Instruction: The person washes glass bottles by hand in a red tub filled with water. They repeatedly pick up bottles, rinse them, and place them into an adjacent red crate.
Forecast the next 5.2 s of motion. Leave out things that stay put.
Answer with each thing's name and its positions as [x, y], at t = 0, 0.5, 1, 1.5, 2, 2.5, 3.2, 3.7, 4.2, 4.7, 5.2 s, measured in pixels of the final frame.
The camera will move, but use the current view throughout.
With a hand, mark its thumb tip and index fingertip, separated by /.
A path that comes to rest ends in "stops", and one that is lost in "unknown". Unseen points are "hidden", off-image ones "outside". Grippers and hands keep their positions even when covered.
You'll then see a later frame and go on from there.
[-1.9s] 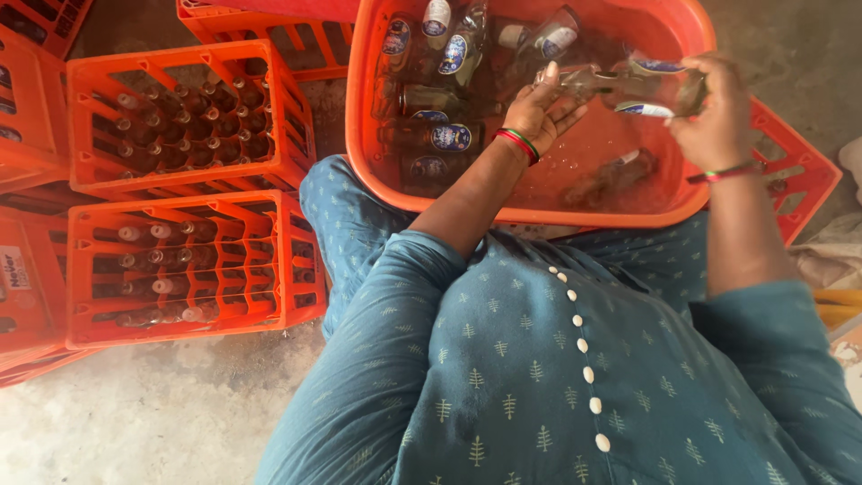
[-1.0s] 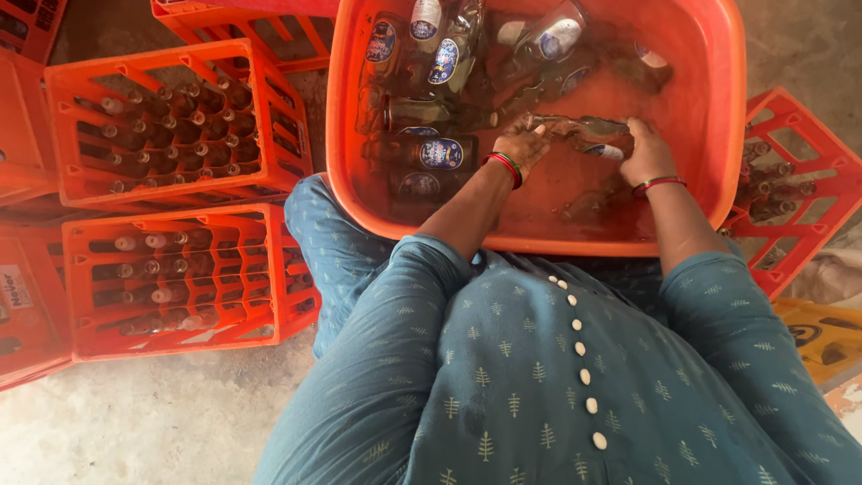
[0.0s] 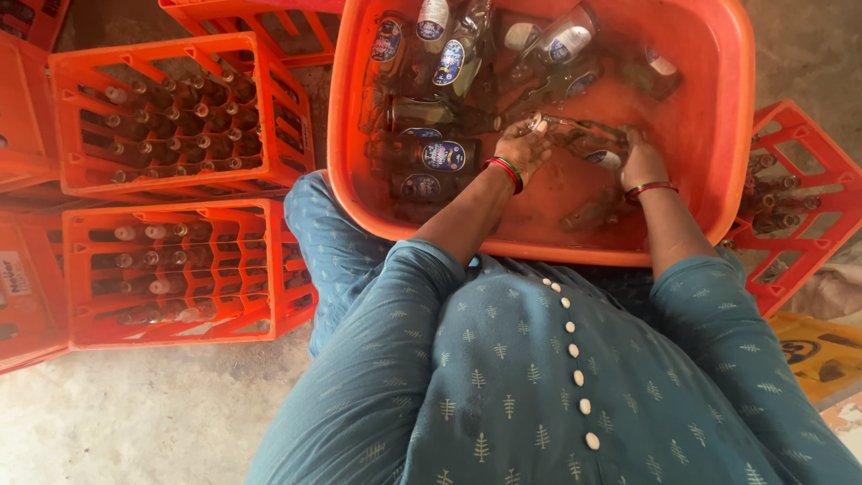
clear glass bottle with blue and white label: [585, 137] [629, 118] [652, 96] [651, 83] [667, 64] [662, 80] [614, 94] [619, 108] [672, 127] [811, 189] [757, 222]
left hand: [542, 126]/[537, 121] [558, 123]/[555, 115] [563, 119]/[542, 111] [558, 119]/[541, 107] [563, 115]/[566, 85] [560, 115]/[562, 83] [609, 154]/[589, 46] [609, 167]/[587, 50] [643, 173]/[661, 64] [502, 192]/[495, 164] [474, 230]/[473, 199]
right hand: [627, 160]/[622, 127] [677, 137]/[682, 103] [724, 122]/[712, 86] [739, 102]/[714, 72] [767, 84]/[733, 67] [745, 101]/[738, 87] [639, 164]/[591, 153] unknown

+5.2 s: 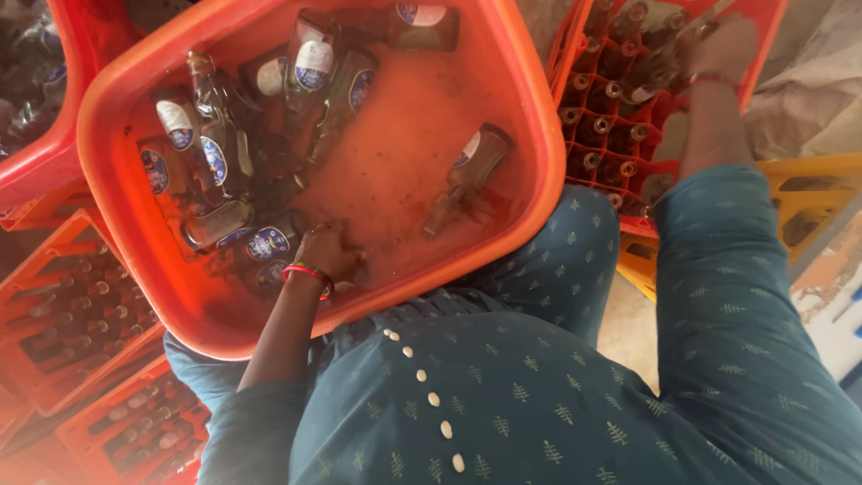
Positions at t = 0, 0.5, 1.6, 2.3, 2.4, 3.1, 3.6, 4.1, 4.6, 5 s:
clear glass bottle with blue and white label: [467, 176] [467, 176] [378, 147] [386, 137] [409, 122] [396, 121] [408, 117] [398, 111] [382, 130] [374, 132]
left hand: [362, 261]/[348, 230] [368, 242]/[359, 228] [321, 150]/[321, 147] [332, 108]/[345, 100] [342, 112]/[347, 103] [339, 106]/[344, 103] [354, 113]/[363, 109] [324, 108]/[326, 104] [307, 98]/[307, 114] [303, 122]/[308, 130]
right hand: [695, 30]/[713, 25] [652, 84]/[672, 77] [403, 118]/[409, 102] [444, 93]/[441, 113] [447, 87]/[442, 110] [453, 91]/[447, 97] [462, 83]/[431, 108] [450, 82]/[415, 108] [427, 104]/[407, 117] [425, 100]/[412, 132]

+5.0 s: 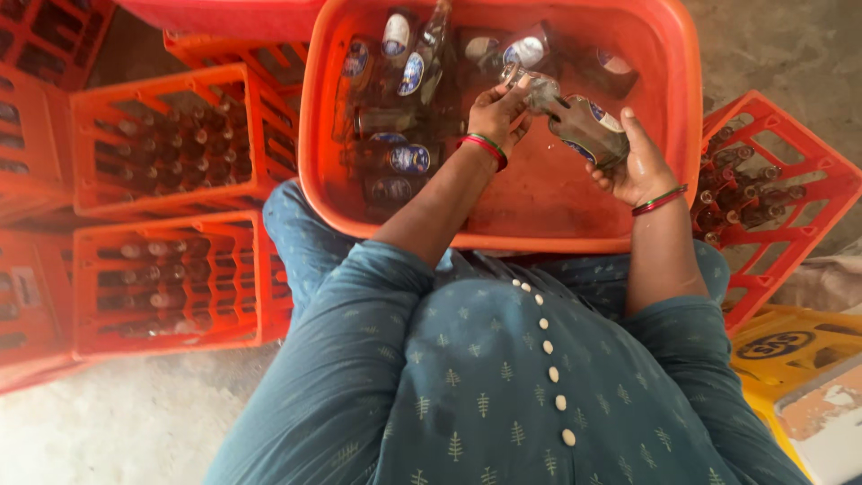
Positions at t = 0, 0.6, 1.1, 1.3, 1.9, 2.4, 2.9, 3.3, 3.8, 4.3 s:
clear glass bottle with blue and white label: [571, 116] [576, 121] [580, 122] [581, 121] [596, 115] [598, 116] [598, 119] [596, 126] [571, 128] [571, 145]
left hand: [523, 80]/[515, 90] [515, 103]/[514, 124] [514, 107]/[513, 126] [514, 107]/[513, 129] [521, 110]/[521, 132] [521, 114]/[525, 136] [522, 122]/[530, 145] [519, 128]/[531, 155] [513, 123]/[512, 132] [529, 135]/[523, 139]
right hand: [628, 112]/[593, 133] [625, 103]/[625, 110] [625, 102]/[632, 110] [626, 102]/[633, 109] [638, 94]/[647, 93] [642, 95]/[654, 87] [640, 100]/[655, 86] [615, 108]/[639, 93] [624, 117]/[620, 100] [620, 141]/[612, 138]

